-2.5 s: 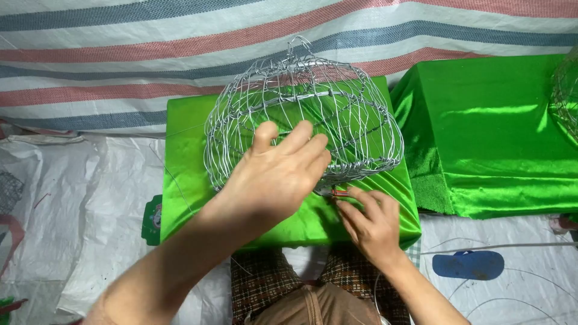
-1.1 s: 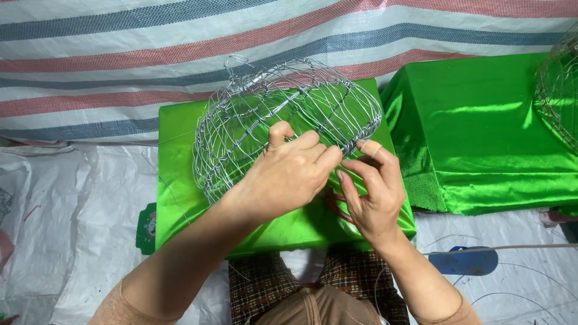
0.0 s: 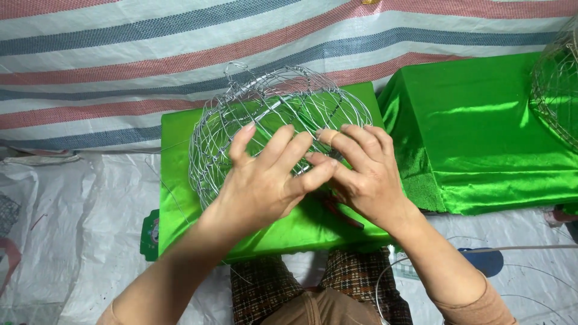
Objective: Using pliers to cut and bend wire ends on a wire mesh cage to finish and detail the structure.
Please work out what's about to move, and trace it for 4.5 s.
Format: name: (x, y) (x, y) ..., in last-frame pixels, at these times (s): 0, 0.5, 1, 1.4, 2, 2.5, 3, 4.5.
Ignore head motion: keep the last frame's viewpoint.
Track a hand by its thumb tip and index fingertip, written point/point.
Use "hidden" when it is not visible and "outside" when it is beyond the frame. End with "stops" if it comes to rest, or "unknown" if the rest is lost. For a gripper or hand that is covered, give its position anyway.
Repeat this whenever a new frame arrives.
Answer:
red-handled pliers: (336, 207) (336, 207) (336, 207) (336, 207) hidden hidden (325, 201) (332, 238)
left hand: (317, 170)/(330, 157) (290, 194)/(290, 180) (301, 189)/(302, 167) (296, 188)/(296, 161) (299, 187)/(294, 165) (296, 184)/(295, 185) (290, 180)/(297, 172) (292, 167)/(311, 149)
right hand: (319, 166)/(312, 151) (303, 189)/(311, 163) (302, 187)/(312, 168) (303, 196)/(311, 176) (304, 183)/(306, 169) (303, 178)/(300, 165) (336, 218)/(336, 213) (339, 283)/(327, 244)

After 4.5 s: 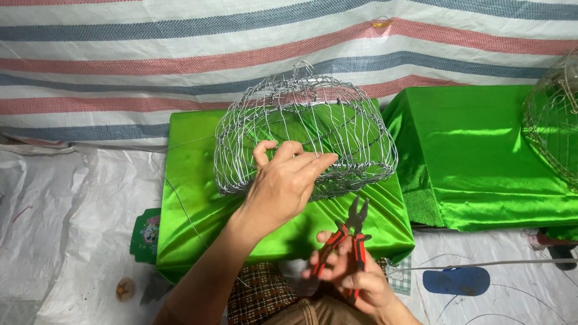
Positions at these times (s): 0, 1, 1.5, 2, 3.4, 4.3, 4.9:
red-handled pliers: (350, 239) (337, 208) (339, 206) (339, 211) (342, 207) (368, 194) (373, 202)
left hand: (314, 170)/(334, 155) (324, 176)/(338, 155) (328, 165)/(342, 151) (343, 181)/(346, 154) (324, 158)/(334, 158) (328, 151)/(343, 146) (323, 144)/(340, 139)
right hand: (347, 287)/(338, 248) (331, 243)/(329, 238) (336, 245)/(332, 239) (331, 249)/(326, 242) (336, 235)/(329, 226) (380, 204)/(388, 198) (371, 232)/(368, 212)

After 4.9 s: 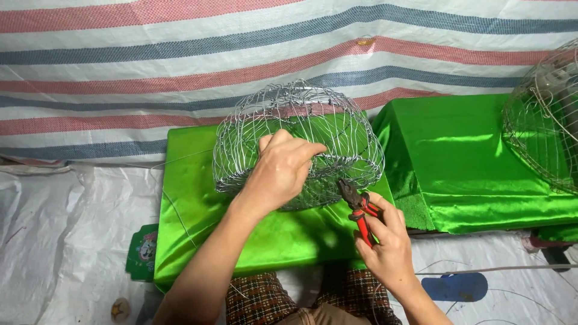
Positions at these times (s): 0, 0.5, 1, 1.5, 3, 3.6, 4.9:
silver wire mesh cage: (300, 144) (298, 143) (294, 144) (292, 143) (288, 153) stops
red-handled pliers: (359, 208) (357, 209) (368, 186) (351, 168) (364, 211) (327, 213) (336, 196)
left hand: (309, 155)/(324, 149) (306, 159)/(316, 141) (316, 173)/(312, 168) (323, 184)/(316, 183) (299, 177)/(301, 174) (304, 177)/(305, 173) (300, 171)/(308, 149)
right hand: (360, 238)/(356, 218) (359, 237)/(357, 216) (373, 216)/(373, 194) (340, 183)/(343, 172) (343, 239)/(341, 224) (333, 246)/(322, 230) (345, 209)/(346, 202)

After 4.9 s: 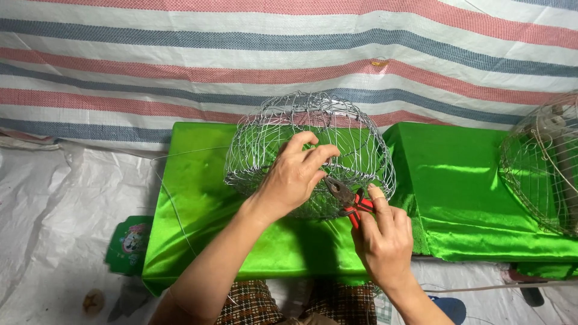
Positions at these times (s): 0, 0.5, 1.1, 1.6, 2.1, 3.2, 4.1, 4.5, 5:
red-handled pliers: (352, 201) (354, 210) (373, 201) (373, 188) (381, 191) (392, 184) (382, 172) (379, 175) (384, 185)
left hand: (322, 172)/(335, 152) (328, 168)/(337, 160) (329, 166)/(341, 152) (341, 170)/(343, 143) (348, 169)/(350, 162) (337, 168)/(345, 162) (340, 163)/(351, 153) (331, 162)/(337, 145) (322, 161)/(328, 143)
right hand: (359, 215)/(361, 208) (358, 243)/(354, 225) (372, 245)/(367, 238) (381, 227)/(373, 225) (387, 236)/(379, 231) (414, 219)/(406, 196) (414, 190)/(423, 175) (416, 192)/(415, 185) (410, 226)/(394, 192)

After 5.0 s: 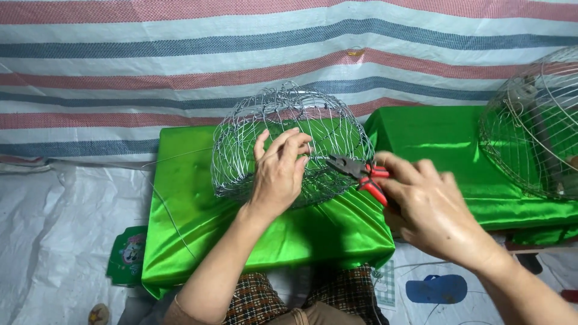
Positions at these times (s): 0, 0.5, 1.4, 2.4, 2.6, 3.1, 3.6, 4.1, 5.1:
silver wire mesh cage: (291, 147) (295, 147) (294, 145) (305, 153) (307, 151) (310, 154) (302, 154) (298, 153) (297, 152)
red-handled pliers: (364, 174) (351, 180) (350, 182) (360, 189) (363, 187) (369, 187) (374, 197) (351, 145) (328, 108)
left hand: (304, 155)/(307, 138) (305, 151)/(321, 133) (312, 150)/(327, 126) (323, 163)/(336, 139) (330, 175)/(332, 135) (331, 171)/(337, 146) (321, 171)/(324, 147) (313, 170)/(312, 142) (300, 159)/(309, 134)
right hand: (391, 211)/(374, 179) (355, 221)/(345, 198) (362, 223)/(348, 206) (385, 227)/(377, 222) (387, 227)/(374, 227) (397, 219)/(389, 222) (394, 240)/(378, 224) (367, 184)/(369, 173) (314, 152)/(329, 141)

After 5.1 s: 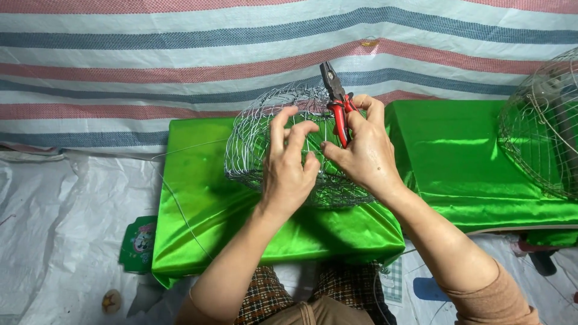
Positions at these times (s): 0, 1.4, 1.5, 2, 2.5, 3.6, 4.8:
silver wire mesh cage: (305, 147) (297, 145) (299, 144) (305, 148) (299, 146) (293, 135) (306, 139)
red-handled pliers: (339, 102) (409, 153) (406, 180) (349, 212) (323, 214) (323, 214) (358, 223)
left hand: (308, 154)/(318, 128) (301, 151)/(299, 134) (304, 147)/(305, 128) (318, 165)/(322, 127) (313, 162)/(320, 127) (320, 163)/(327, 133) (314, 146)/(303, 106)
right hand: (322, 147)/(338, 136) (388, 171)/(397, 161) (386, 189)/(396, 195) (349, 228)/(362, 221) (330, 163)/(325, 152) (341, 172)/(330, 166) (357, 237)/(354, 228)

